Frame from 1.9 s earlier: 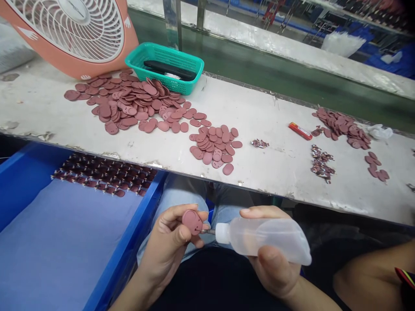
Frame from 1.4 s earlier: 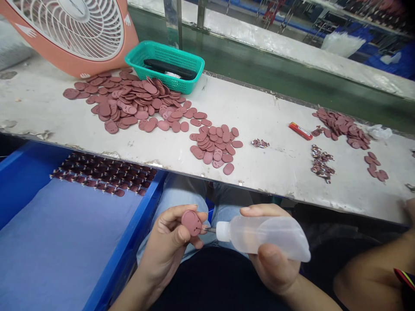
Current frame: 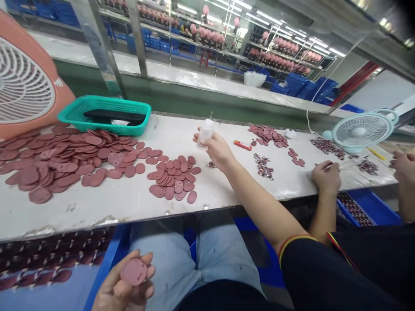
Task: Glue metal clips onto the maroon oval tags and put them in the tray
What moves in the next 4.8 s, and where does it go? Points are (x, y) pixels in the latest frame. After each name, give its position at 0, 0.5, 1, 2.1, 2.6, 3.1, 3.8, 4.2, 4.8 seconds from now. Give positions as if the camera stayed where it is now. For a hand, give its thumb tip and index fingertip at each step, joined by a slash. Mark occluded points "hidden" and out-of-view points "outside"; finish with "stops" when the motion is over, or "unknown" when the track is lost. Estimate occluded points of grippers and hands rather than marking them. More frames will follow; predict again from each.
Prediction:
translucent glue bottle: (206, 131) (205, 164) stops
maroon oval tag: hidden hidden (140, 270) (154, 273) (154, 276) (151, 275) (146, 279) (138, 282) (116, 290)
metal clip: hidden (221, 163) (224, 158) (161, 270) (156, 285) (154, 287) (147, 286) (136, 290) (113, 290)
right hand: (200, 139)/(196, 133) (216, 153)/(222, 157) (220, 159)/(222, 160) (165, 275)/(159, 272) (162, 283)/(157, 285) (161, 282)/(154, 286) (152, 289)/(146, 288) (143, 288)/(134, 286) (123, 287)/(116, 286)

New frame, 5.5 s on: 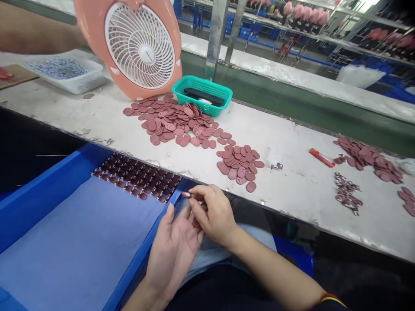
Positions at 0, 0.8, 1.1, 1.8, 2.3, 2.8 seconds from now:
maroon oval tag: (202, 226) (207, 235) (214, 233) (209, 240) (211, 241) (212, 241)
metal clip: (187, 195) (202, 210) (221, 199) (222, 233) (220, 238) (221, 239)
left hand: (177, 199)/(203, 190) (227, 241)/(225, 234) (217, 235)/(218, 225) (203, 235)/(212, 228) (206, 235)/(214, 235) (210, 235)/(216, 236)
right hand: (192, 201)/(190, 194) (207, 216)/(204, 211) (222, 207)/(221, 198) (227, 241)/(221, 234) (225, 244)/(221, 241) (227, 243)/(222, 244)

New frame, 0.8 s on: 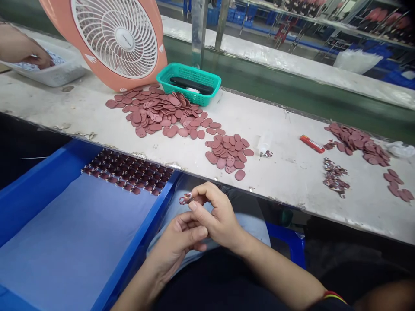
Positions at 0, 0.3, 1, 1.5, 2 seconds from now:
metal clip: (185, 200) (204, 187) (200, 219) (199, 224) (200, 225)
left hand: (210, 227)/(210, 221) (199, 222)/(203, 213) (183, 222)/(195, 216) (186, 222)/(197, 222) (190, 222)/(198, 223)
right hand: (191, 205)/(188, 200) (204, 195)/(204, 186) (206, 227)/(198, 220) (204, 229)/(199, 226) (205, 228)/(199, 230)

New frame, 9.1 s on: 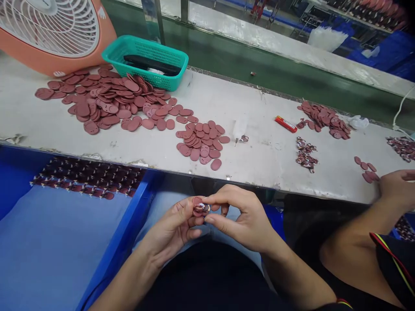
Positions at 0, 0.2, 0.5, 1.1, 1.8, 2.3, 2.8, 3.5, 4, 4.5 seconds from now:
maroon oval tag: (198, 206) (196, 206) (189, 186) (120, 194) (115, 201) (115, 201) hidden hidden hidden hidden
metal clip: (202, 207) (201, 208) (190, 194) (110, 204) (103, 206) (104, 204) hidden hidden hidden hidden
left hand: (197, 203)/(202, 201) (195, 202)/(202, 200) (180, 199)/(181, 198) (112, 203)/(116, 207) (114, 201)/(111, 204) (116, 199)/(112, 201) (120, 191)/(118, 192) (118, 193)/(115, 193) (116, 197)/(115, 198) unknown
right hand: (206, 216)/(201, 203) (205, 212)/(198, 205) (195, 196)/(190, 190) (125, 219)/(120, 212) (164, 208)/(159, 206) (168, 207)/(163, 205) (170, 207)/(166, 205) (171, 206)/(167, 205) (171, 205)/(166, 204) (256, 117)/(257, 122)

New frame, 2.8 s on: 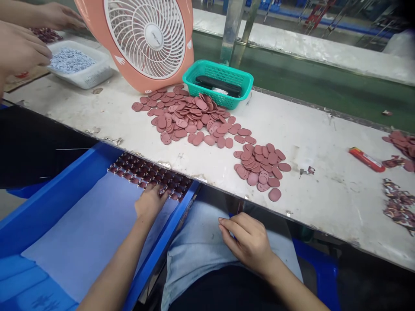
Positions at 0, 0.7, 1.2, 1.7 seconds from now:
right hand: (223, 226)/(220, 223) (224, 226)/(221, 223) (226, 226)/(221, 223) (344, 149)/(337, 153)

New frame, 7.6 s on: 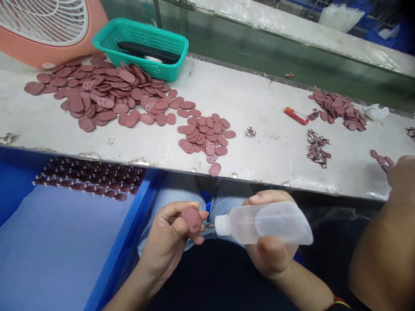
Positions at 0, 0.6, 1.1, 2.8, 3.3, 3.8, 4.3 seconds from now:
translucent glue bottle: (266, 224) (246, 199) (271, 163) (232, 94) (236, 91) stops
maroon oval tag: (191, 219) (189, 213) (177, 212) (149, 255) (166, 213) (173, 195) (196, 212)
metal clip: (250, 132) (250, 132) (250, 132) (250, 132) (250, 132) (254, 126) (211, 203)
left hand: (183, 224)/(196, 208) (188, 220)/(190, 201) (159, 218)/(182, 198) unknown
right hand: (261, 244)/(250, 202) (246, 193)/(232, 188) (294, 152)/(261, 162) (223, 106)/(230, 101) (276, 114)/(268, 116) (252, 128)/(246, 125) (212, 215)/(205, 202)

